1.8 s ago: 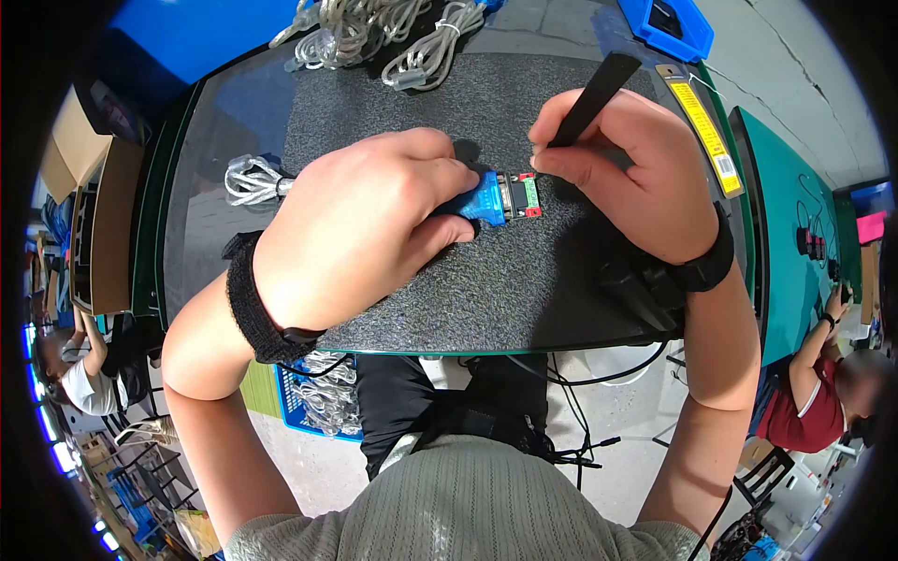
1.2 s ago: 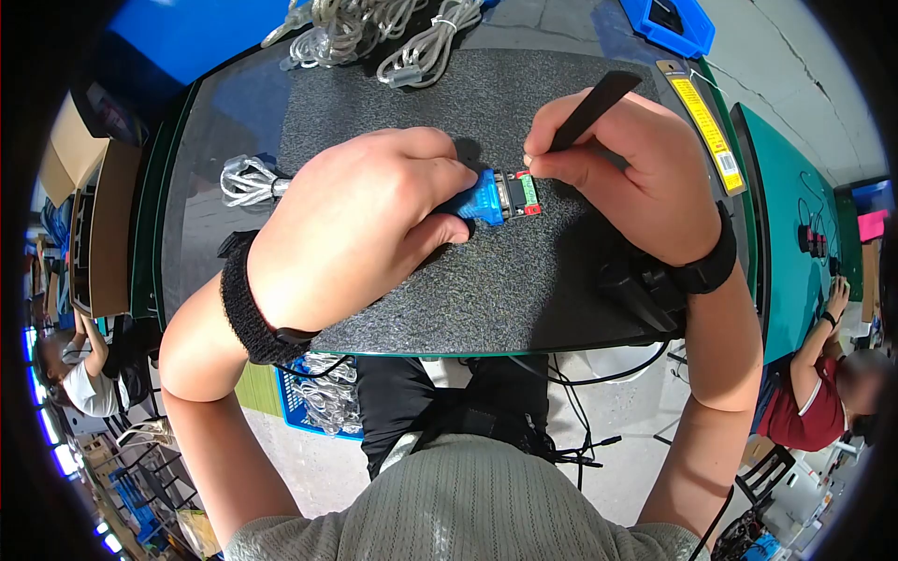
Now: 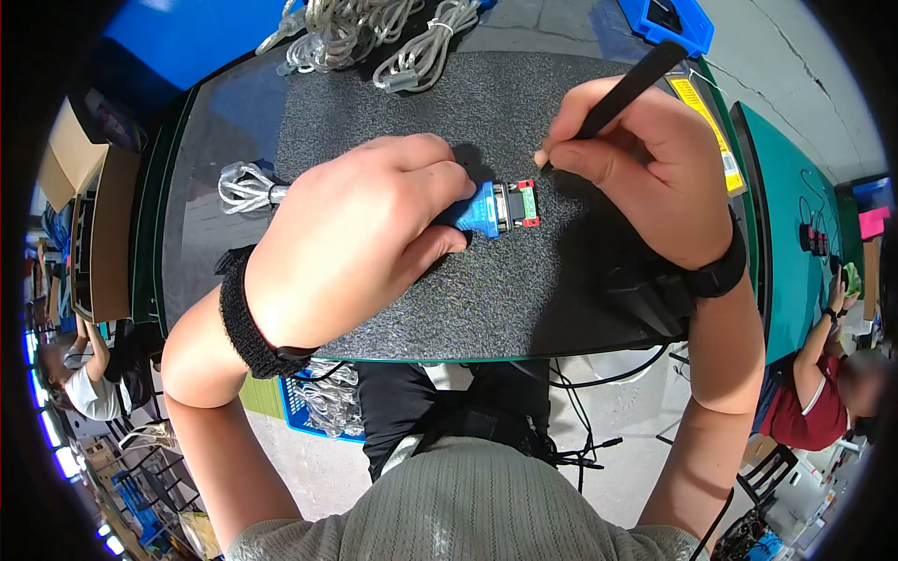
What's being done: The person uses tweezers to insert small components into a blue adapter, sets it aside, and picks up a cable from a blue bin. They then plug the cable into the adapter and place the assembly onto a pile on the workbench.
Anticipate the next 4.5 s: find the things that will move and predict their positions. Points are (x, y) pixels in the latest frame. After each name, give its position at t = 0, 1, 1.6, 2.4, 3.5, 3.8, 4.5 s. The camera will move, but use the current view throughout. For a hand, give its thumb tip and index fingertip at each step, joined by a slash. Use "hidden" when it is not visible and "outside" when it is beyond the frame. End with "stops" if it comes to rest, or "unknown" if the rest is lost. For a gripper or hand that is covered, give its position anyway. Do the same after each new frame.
black tweezers: (620, 97) (601, 120) (594, 132) (594, 126) (618, 120) (610, 123) (598, 123)
right hand: (552, 158)/(555, 135) (547, 178)/(548, 158) (542, 181)/(545, 165) (538, 183)/(544, 163) (554, 185)/(561, 164) (549, 186)/(557, 171) (543, 192)/(549, 173)

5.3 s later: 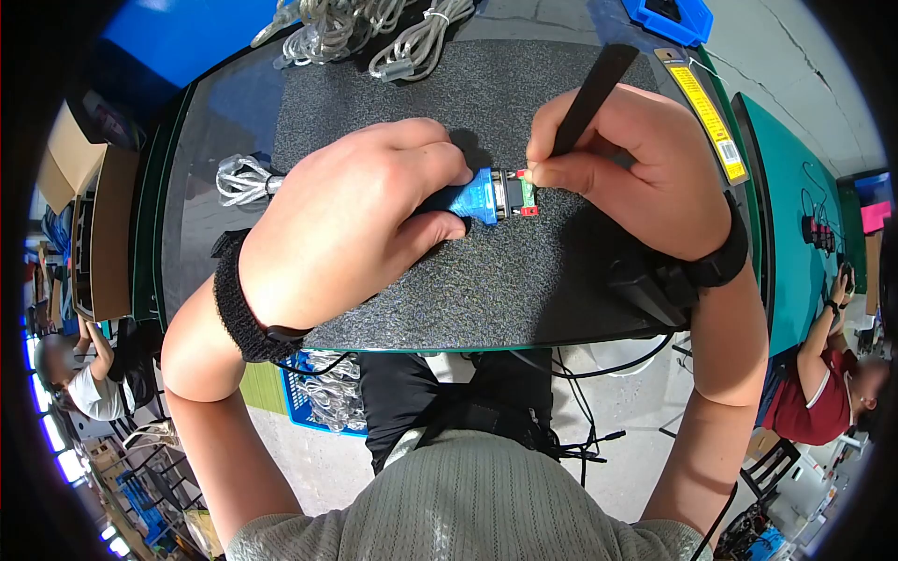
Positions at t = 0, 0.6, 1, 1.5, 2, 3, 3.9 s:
black tweezers: (588, 102) (607, 100) (594, 106) (592, 120) (589, 111) (582, 108) (592, 74)
right hand: (532, 178)/(544, 151) (545, 175)/(553, 153) (540, 181)/(550, 157) (541, 178)/(544, 161) (535, 182)/(543, 158) (535, 182)/(544, 158) (572, 108)/(567, 87)

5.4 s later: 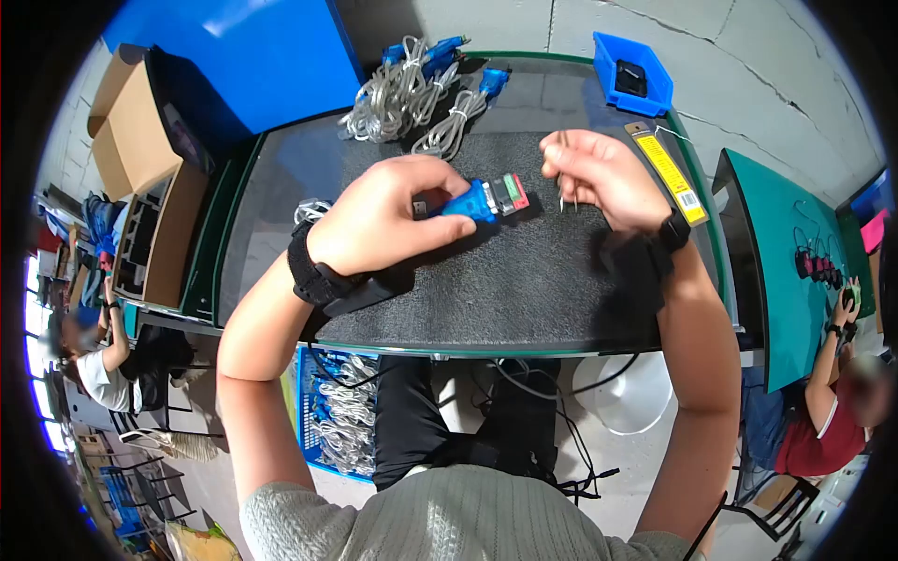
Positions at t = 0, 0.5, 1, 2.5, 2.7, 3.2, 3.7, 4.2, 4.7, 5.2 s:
black tweezers: (565, 165) (605, 128) (707, 100) (613, 110) (622, 84) (596, 110) (606, 101) (553, 142) (563, 149) (553, 159)
blue adapter with coiled silver cable: (467, 205) (361, 28) (588, 21) (574, 98) stops
blue adapter with coiled silver cable: (462, 115) (462, 115) (462, 115) (536, 86) (535, 119) (528, 152) (495, 171) (474, 234) (465, 231) (466, 230)
left hand: (465, 232)/(463, 199) outside outside (517, 111)/(537, 70) (509, 124)/(546, 114) (511, 148)/(542, 136) (500, 205)/(538, 139) (475, 259)/(498, 215) (463, 252)/(481, 208) (453, 248)/(472, 207)
right hand: (549, 146)/(541, 150) (598, 107)/(586, 111) (704, 88)/(692, 86) (618, 95)/(610, 94) (615, 98)/(588, 91) (593, 121)/(562, 122) (598, 107)/(575, 112) (552, 152)/(529, 158) (535, 161)/(520, 157) (529, 184)/(522, 167)

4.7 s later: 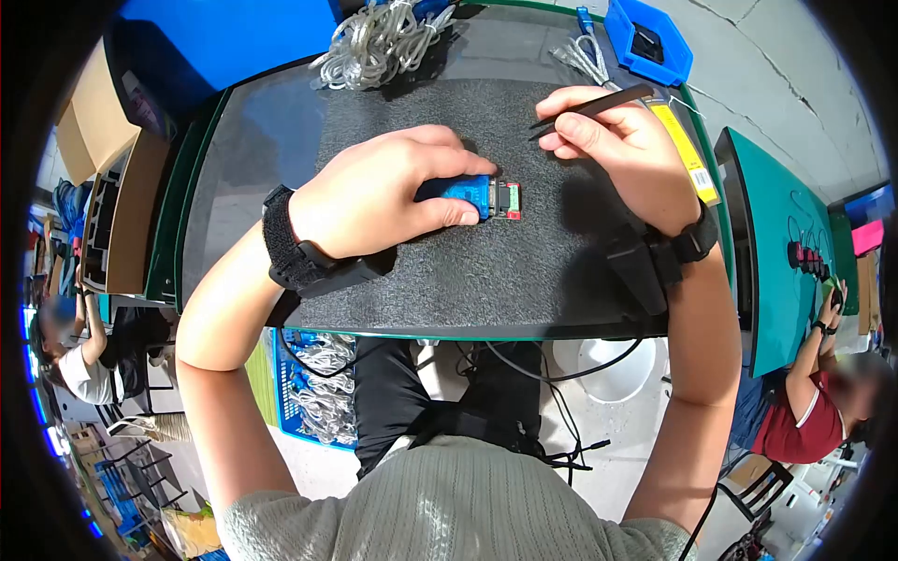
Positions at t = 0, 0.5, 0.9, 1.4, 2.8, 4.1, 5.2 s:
black tweezers: (592, 109) (584, 120) (576, 122) (573, 122) (573, 132) (564, 139) (575, 127)
right hand: (559, 119)/(538, 113) (551, 146)/(544, 125) (540, 155)/(534, 139) (540, 155)/(534, 140) (537, 167)/(533, 152) (531, 171)/(525, 157) (535, 166)/(530, 147)

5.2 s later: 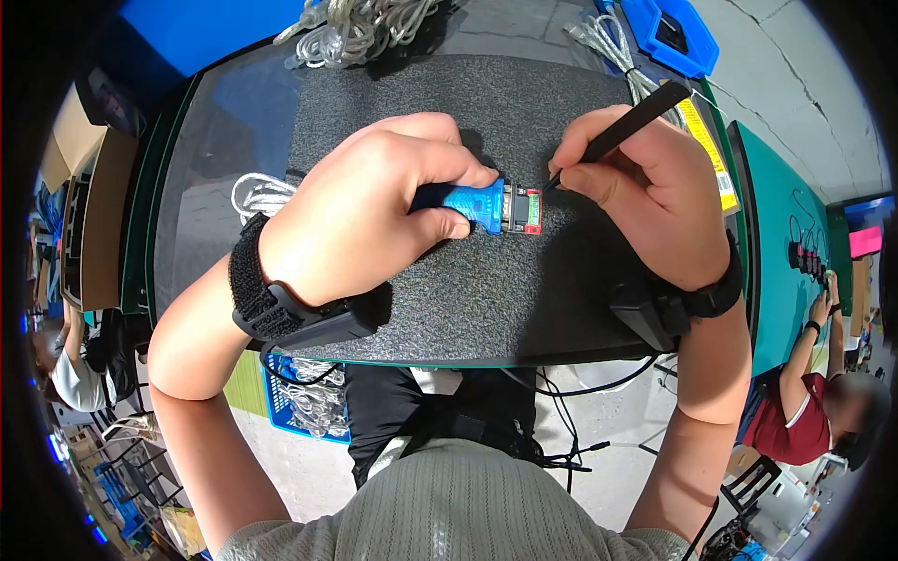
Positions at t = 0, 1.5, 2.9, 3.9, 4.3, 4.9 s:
black tweezers: (622, 130) (617, 131) (617, 134) (620, 140) (650, 119) (626, 128)
blue adapter with coiled silver cable: (480, 205) (484, 202) (492, 213) stops
left hand: (457, 230)/(490, 179) (459, 222)/(508, 170) (459, 218)/(526, 189) stops
right hand: (566, 175)/(563, 151) (571, 171)/(571, 161) (573, 174)/(569, 164) (579, 180)/(573, 168) (597, 159)/(591, 145) (574, 173)/(574, 158)

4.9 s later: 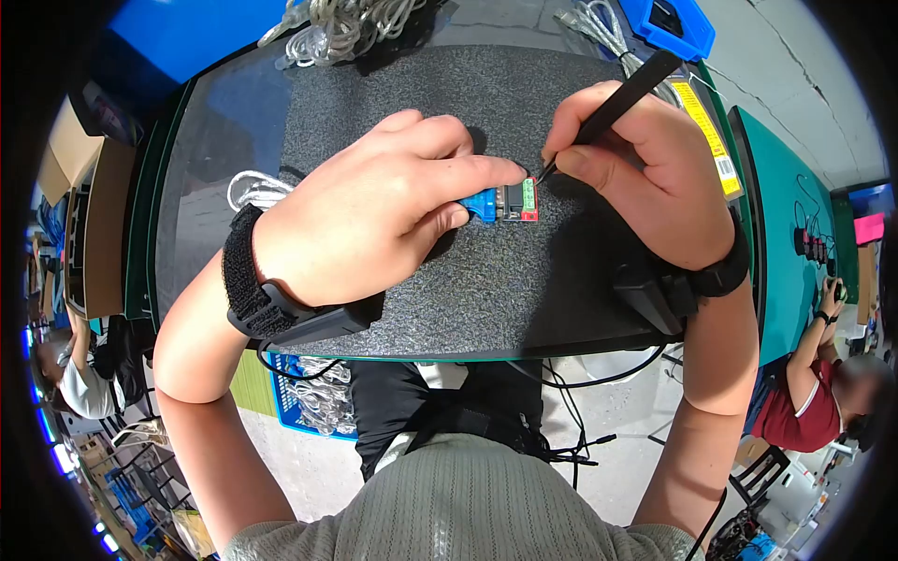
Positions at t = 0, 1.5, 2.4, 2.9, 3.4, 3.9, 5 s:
black tweezers: (615, 108) (599, 120) (589, 120) (582, 121) (576, 122) (616, 113) (593, 130)
right hand: (563, 157)/(562, 141) (545, 163)/(544, 147) (537, 167)/(538, 148) (533, 175)/(532, 150) (533, 177)/(531, 154) (560, 173)/(561, 154) (547, 179)/(546, 162)

